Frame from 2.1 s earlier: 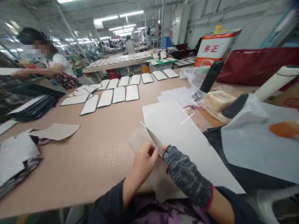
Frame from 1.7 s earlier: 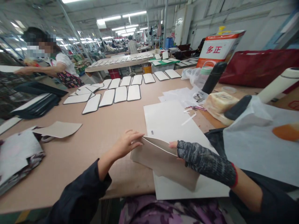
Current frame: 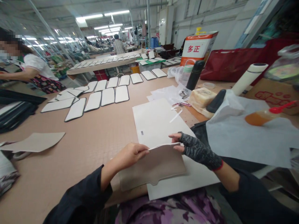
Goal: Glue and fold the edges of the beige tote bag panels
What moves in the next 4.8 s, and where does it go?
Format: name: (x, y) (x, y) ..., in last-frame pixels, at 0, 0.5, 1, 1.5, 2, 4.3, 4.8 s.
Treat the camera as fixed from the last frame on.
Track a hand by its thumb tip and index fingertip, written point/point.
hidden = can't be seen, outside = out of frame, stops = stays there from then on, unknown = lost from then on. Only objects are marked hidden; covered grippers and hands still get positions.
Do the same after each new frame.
beige tote bag panel: (153, 166) (155, 166) (162, 173) (171, 181) (175, 187) hidden hidden
beige tote bag panel: (35, 142) (35, 142) (35, 142) (35, 142) (35, 142) hidden (138, 172)
left hand: (149, 153)/(150, 156) (162, 151)/(164, 151) (152, 157)/(146, 163) (140, 170)/(144, 167) (160, 173)/(157, 173) (137, 205)/(140, 202) (143, 155)/(143, 159)
right hand: (176, 147)/(171, 137) (174, 141)/(170, 136) (182, 146)/(180, 141) (216, 155)/(218, 150) (211, 152)/(212, 150) unknown

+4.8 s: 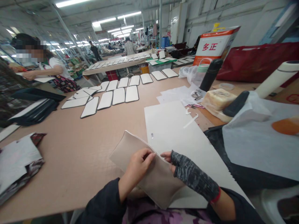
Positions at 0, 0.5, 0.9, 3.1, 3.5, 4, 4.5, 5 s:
beige tote bag panel: (146, 171) (144, 167) (142, 169) (158, 156) (157, 156) (156, 156) stops
left hand: (153, 155)/(153, 159) (155, 162)/(153, 170) (155, 163)/(148, 170) (133, 151)/(137, 147) (144, 151)/(148, 147) (149, 148)/(154, 147) (156, 146)/(160, 143) (166, 143)/(165, 142)
right hand: (168, 164)/(162, 157) (155, 163)/(157, 166) (152, 169)/(155, 172) (171, 144)/(166, 139) (167, 144)/(164, 142) (168, 147)/(159, 131) (174, 139)/(169, 132) (174, 138)/(172, 128)

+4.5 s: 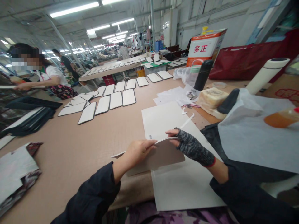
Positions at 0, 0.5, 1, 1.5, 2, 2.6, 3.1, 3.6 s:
beige tote bag panel: (153, 157) (154, 157) (151, 156) (155, 157) (162, 175) (176, 186) outside outside
left hand: (154, 148)/(158, 144) (163, 144)/(163, 143) (156, 144)/(156, 144) (144, 146)/(145, 145) (137, 151)/(138, 147) (171, 156)/(168, 157) (219, 188)/(218, 168) (243, 192)/(236, 181)
right hand: (171, 140)/(166, 133) (171, 138)/(168, 129) (170, 141)/(166, 141) unknown

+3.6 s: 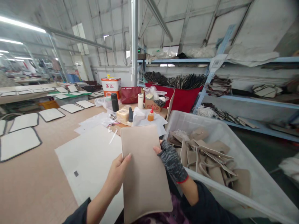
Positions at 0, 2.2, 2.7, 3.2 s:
right hand: (154, 144)/(154, 143) outside unknown

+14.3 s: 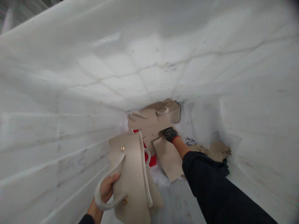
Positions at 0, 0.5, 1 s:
stack of beige bag panels with handles: (132, 177) (122, 205) hidden
left hand: (122, 175)/(125, 172) (105, 223)/(112, 209) unknown

